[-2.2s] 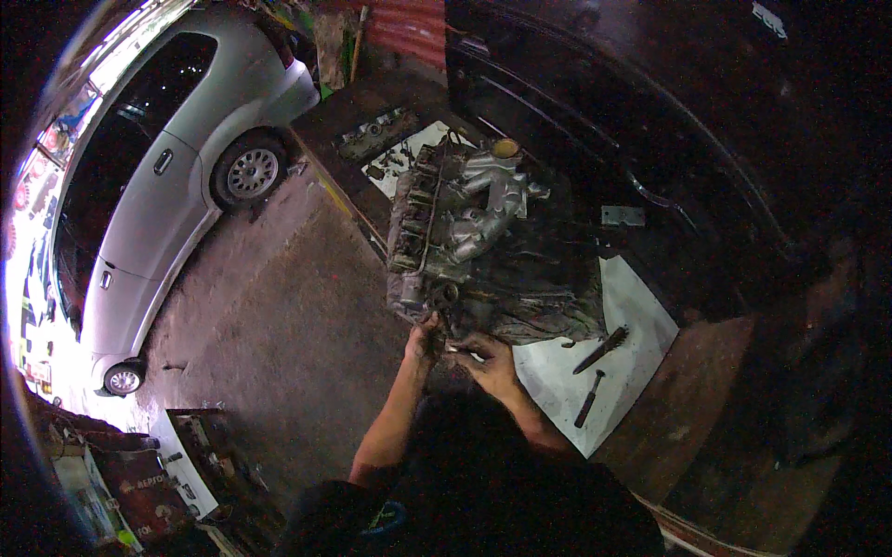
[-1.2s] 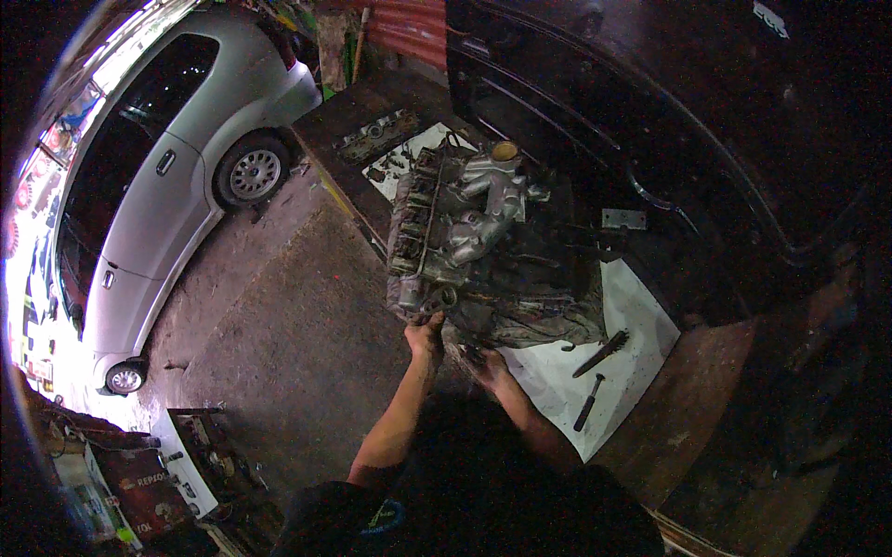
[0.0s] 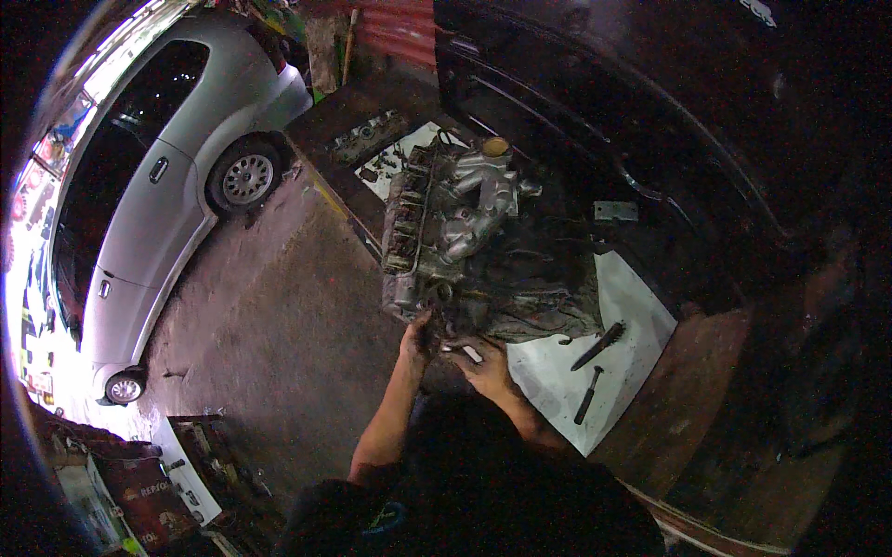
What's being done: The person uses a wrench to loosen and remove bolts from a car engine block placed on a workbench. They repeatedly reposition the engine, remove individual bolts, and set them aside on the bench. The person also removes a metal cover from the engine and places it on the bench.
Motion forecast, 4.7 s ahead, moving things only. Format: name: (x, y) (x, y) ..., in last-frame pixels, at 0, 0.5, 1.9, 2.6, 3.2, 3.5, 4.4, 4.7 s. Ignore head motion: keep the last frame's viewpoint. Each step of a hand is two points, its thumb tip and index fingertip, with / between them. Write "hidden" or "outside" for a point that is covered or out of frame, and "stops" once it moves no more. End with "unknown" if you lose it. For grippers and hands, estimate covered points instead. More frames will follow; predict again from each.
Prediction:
metal T-handle socket wrench: (457, 350) (466, 328) (442, 335) (413, 326) (419, 318) (455, 324) (426, 323) (423, 322)
left hand: (427, 317)/(433, 312) (427, 315)/(429, 308) (407, 315)/(410, 314) (371, 300)/(380, 297) (382, 293)/(390, 290) (380, 292)/(388, 289) stops
right hand: (451, 353)/(452, 345) (491, 351)/(494, 341) (442, 327)/(446, 318) (433, 321)/(438, 317) (435, 315)/(432, 309) (458, 326)/(469, 314) (439, 320)/(440, 313) (438, 318)/(438, 313)

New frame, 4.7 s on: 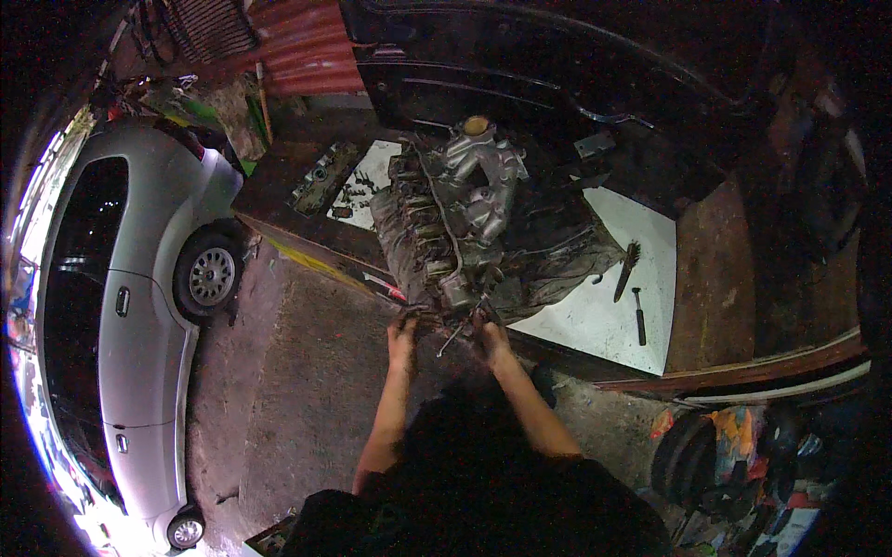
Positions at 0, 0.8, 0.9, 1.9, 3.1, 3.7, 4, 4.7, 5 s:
metal T-handle socket wrench: (463, 326) (490, 334) (478, 338) (531, 286) (487, 322) (481, 322) (484, 321) (492, 315) (493, 311)
left hand: (414, 318)/(418, 311) (418, 317)/(421, 311) (419, 316)/(423, 311) (412, 319)/(415, 312) (413, 323)/(416, 315) (409, 324)/(410, 318) (417, 323)/(416, 316) (408, 331)/(406, 323) (405, 331)/(403, 326)
right hand: (476, 314)/(472, 311) (505, 324)/(503, 317) (494, 323)/(489, 319) (515, 307)/(517, 284) (496, 291)/(490, 294) (500, 292)/(491, 291) (502, 292)/(494, 291) (498, 296)/(493, 294) (494, 296)/(498, 290)

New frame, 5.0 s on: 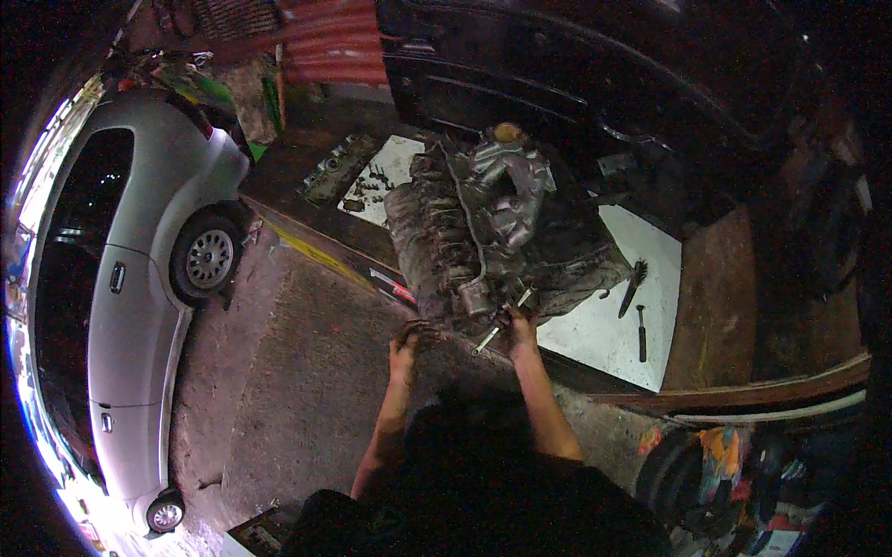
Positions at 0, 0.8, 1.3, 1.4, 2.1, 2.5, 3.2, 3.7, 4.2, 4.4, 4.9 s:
metal T-handle socket wrench: (505, 319) (481, 333) (475, 329) (474, 327) (490, 319) (558, 287) (489, 322) (540, 282) (507, 341) (486, 329) (475, 328)
left hand: (414, 333)/(411, 327) (422, 336)/(427, 330) (415, 340)/(422, 332) (417, 341)/(424, 333) (437, 369)/(442, 361) (451, 371)/(457, 362) (439, 371)/(444, 362) (438, 365)/(444, 356) (447, 366)/(453, 358) (450, 366)/(455, 357) (444, 372)/(451, 364)
right hand: (507, 304)/(511, 299) (495, 320)/(491, 315) (494, 317)/(486, 316) (490, 316)/(483, 320) (486, 317)/(488, 310) (542, 301)/(540, 290) (488, 313)/(485, 314) (532, 310)/(525, 292) (504, 325)/(501, 319) (489, 319)/(485, 314) (483, 317)/(479, 309)

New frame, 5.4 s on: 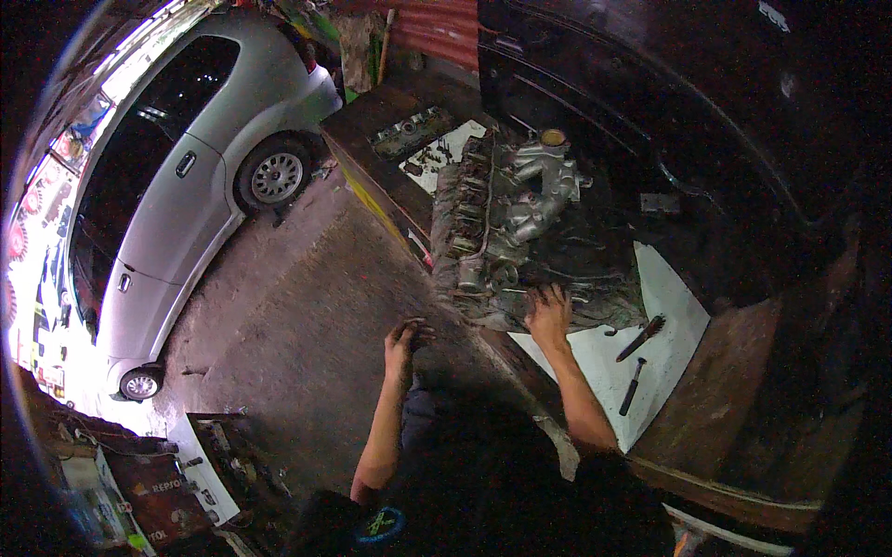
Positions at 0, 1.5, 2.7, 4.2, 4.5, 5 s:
metal T-handle socket wrench: (541, 291) (552, 291) (475, 305) (465, 319) stops
left hand: (413, 325)/(423, 323) (470, 290)/(454, 238) (464, 292)/(450, 237) stops
right hand: (530, 313)/(531, 292) (526, 309)/(529, 294) (480, 306)/(481, 303) (486, 312)/(480, 308) (475, 313)/(477, 303) (477, 306)/(473, 305)

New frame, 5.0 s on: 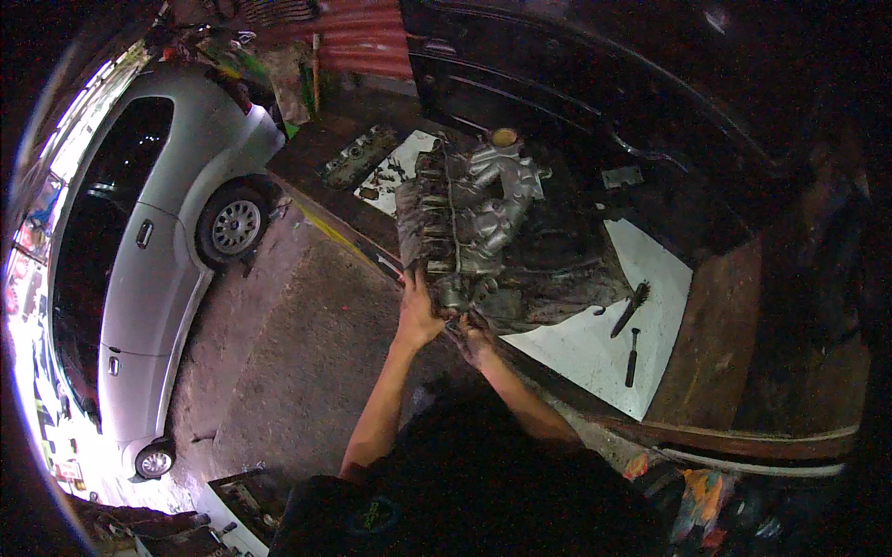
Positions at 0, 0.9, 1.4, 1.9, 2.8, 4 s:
metal T-handle socket wrench: (459, 329) (477, 335) (456, 327) (536, 296) (460, 331) (489, 342)
right hand: (463, 317)/(459, 316) (488, 323)/(485, 319) (471, 319)/(467, 313) (519, 323)/(518, 299) (468, 324)/(464, 321) (495, 324)/(489, 323)

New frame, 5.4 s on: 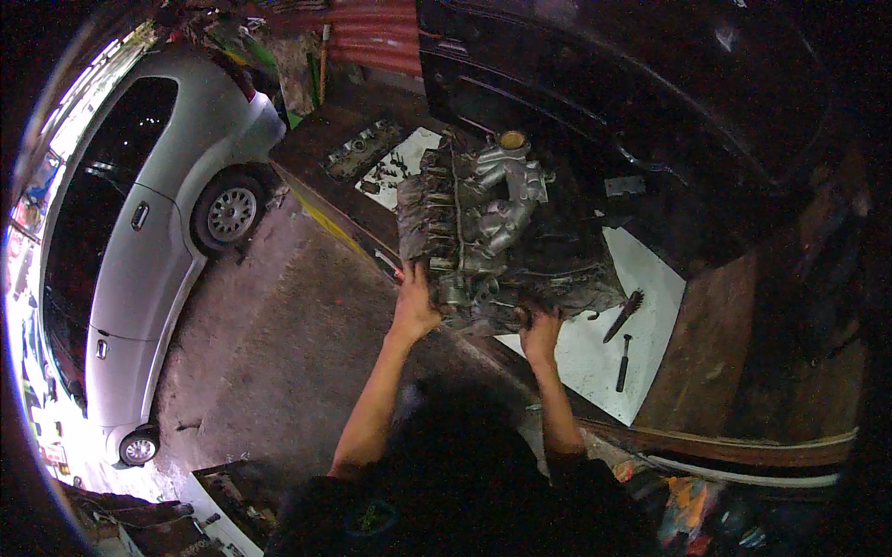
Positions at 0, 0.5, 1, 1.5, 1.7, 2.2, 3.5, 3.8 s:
metal T-handle socket wrench: (530, 309) (460, 333) (449, 322) (475, 320) (533, 297) (487, 329) (483, 321) (486, 321)
right hand: (518, 314)/(520, 304) (470, 325)/(465, 321) (453, 322)/(447, 312) (471, 318)/(475, 309) (517, 317)/(516, 300) (494, 311)/(485, 314) (499, 305)/(483, 304) (494, 306)/(482, 303)

